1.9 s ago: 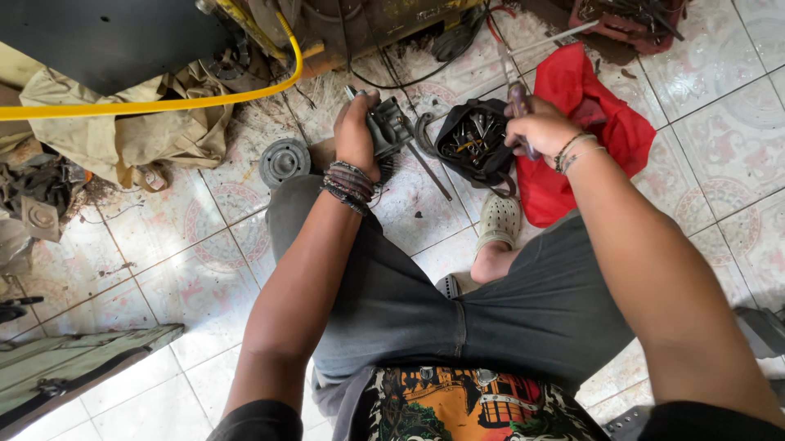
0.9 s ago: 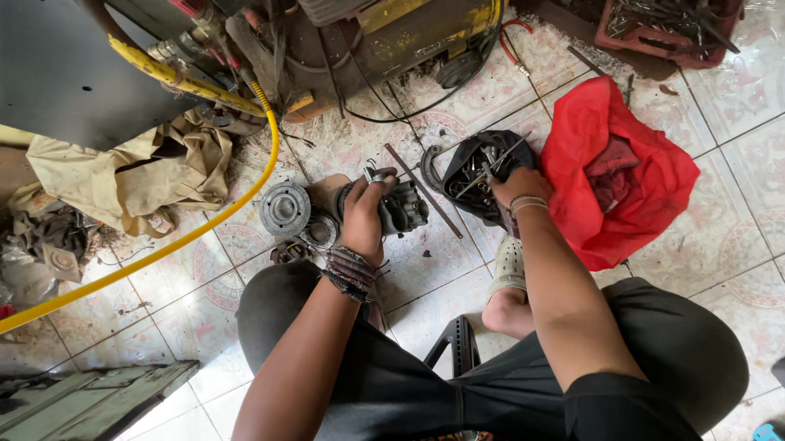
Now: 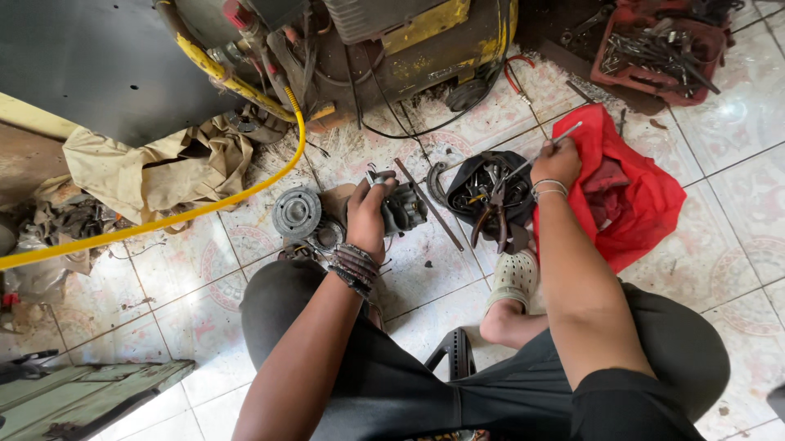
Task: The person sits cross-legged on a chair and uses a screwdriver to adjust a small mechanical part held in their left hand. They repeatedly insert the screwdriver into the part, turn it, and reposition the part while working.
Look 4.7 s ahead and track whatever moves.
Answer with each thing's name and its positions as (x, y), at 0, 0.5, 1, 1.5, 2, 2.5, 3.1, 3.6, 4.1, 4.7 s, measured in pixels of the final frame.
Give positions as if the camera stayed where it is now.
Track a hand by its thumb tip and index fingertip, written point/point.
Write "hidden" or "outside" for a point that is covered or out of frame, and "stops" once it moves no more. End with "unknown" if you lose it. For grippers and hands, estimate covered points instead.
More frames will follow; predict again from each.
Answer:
grey finned metal mechanical part: (400, 207) (369, 217) (369, 248) (395, 225) (398, 231) (420, 224) (395, 224) (391, 219) stops
long silver screwdriver shaft: (542, 152) (545, 145) (489, 248) (499, 222) (500, 218) (536, 205) (493, 201) (504, 229) (493, 245) (495, 227)
left hand: (394, 180)/(396, 170) (346, 195)/(362, 177) (354, 227)/(357, 209) (380, 200)/(383, 187) (391, 206)/(387, 195) (416, 203)/(411, 189) (382, 201)/(384, 189) (369, 200)/(377, 187) stops
right hand: (551, 143)/(553, 145) (556, 133)/(557, 120) (503, 245)/(511, 231) (513, 218)/(521, 209) (511, 211)/(508, 205) (585, 166)/(545, 204) (498, 175)/(476, 195) (511, 212)/(492, 219) (485, 234)/(474, 239) (475, 227)/(468, 225)

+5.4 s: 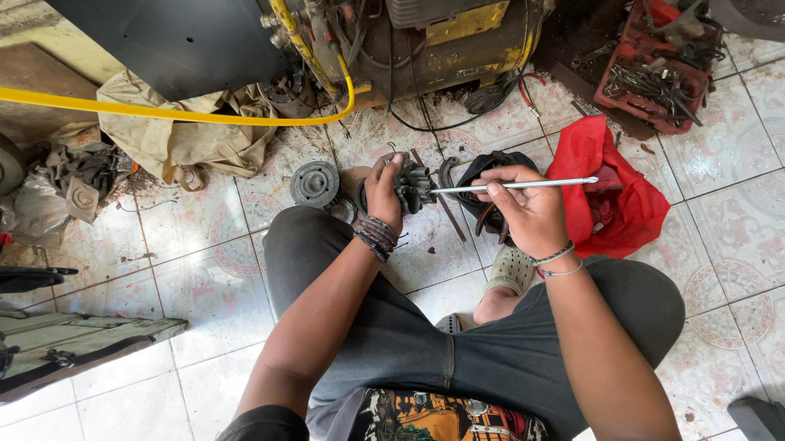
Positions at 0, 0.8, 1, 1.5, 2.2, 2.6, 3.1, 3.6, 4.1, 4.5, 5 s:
right hand: (487, 185)/(483, 174) (483, 190)/(474, 184) (481, 190)/(472, 184) (488, 183)/(479, 178) (482, 196)/(472, 191) (493, 183)/(484, 177) (490, 178)/(482, 178) (483, 184)/(476, 180) (492, 179)/(484, 174) (491, 179)/(483, 176) (482, 187)/(476, 181)

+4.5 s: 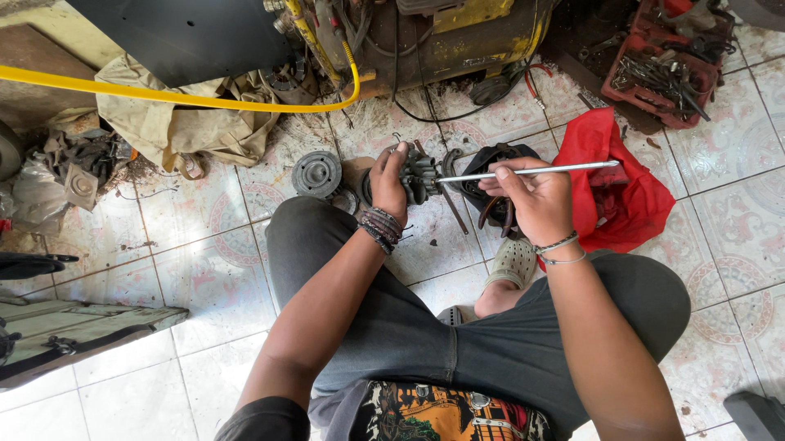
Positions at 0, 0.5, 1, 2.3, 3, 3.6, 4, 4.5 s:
right hand: (499, 170)/(491, 167) (490, 178)/(484, 172) (491, 187)/(481, 180) (495, 171)/(492, 169) (501, 169)/(494, 160) (498, 167)/(493, 166) (491, 177)/(487, 167) (507, 162)/(500, 164)

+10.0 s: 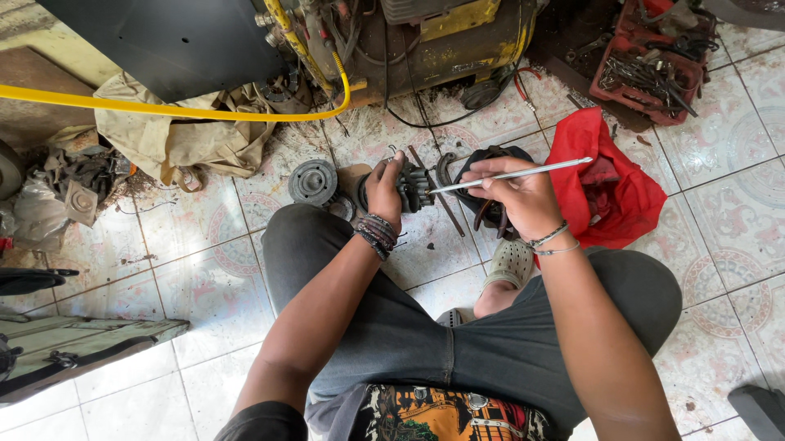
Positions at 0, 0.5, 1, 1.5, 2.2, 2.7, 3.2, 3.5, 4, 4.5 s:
right hand: (480, 180)/(473, 166) (496, 161)/(487, 159) (488, 162)/(481, 162) (483, 175)/(477, 162) (493, 161)/(484, 163) (484, 178)/(476, 164) (494, 161)/(486, 159) (494, 162)/(485, 164) (486, 178)/(477, 164) (496, 161)/(487, 158)

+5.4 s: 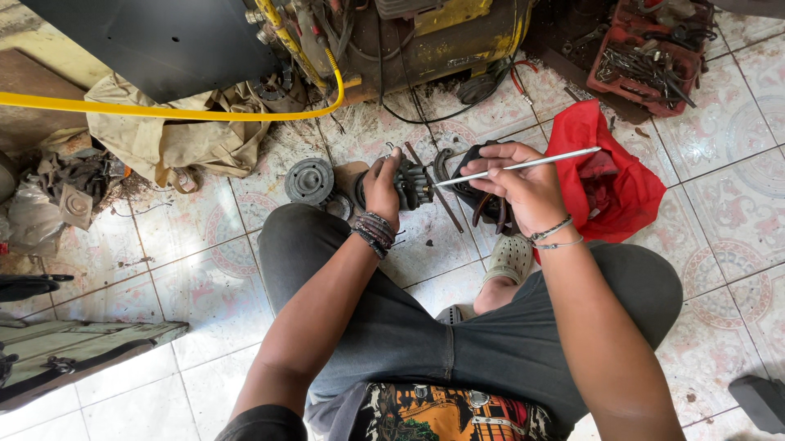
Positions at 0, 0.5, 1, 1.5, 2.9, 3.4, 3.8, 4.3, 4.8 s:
pliers with dark red handles: (492, 202) (492, 202) (492, 202) (492, 202) (492, 202) (492, 202) (492, 202) (448, 186) (449, 183)
left hand: (393, 152)/(398, 166) (396, 152)/(401, 163) (394, 151)/(400, 165) (398, 151)/(403, 164) (392, 147)/(396, 164) (397, 148)/(402, 165) (397, 150)/(403, 165) (414, 154)/(415, 159) (409, 153)/(414, 160)
right hand: (489, 170)/(480, 150) (491, 154)/(483, 151) (484, 165)/(477, 149) (496, 161)/(488, 145) (481, 159)/(481, 159) (487, 158)/(487, 154) (499, 165)/(483, 153) (442, 199)/(440, 193) (445, 198)/(444, 189)

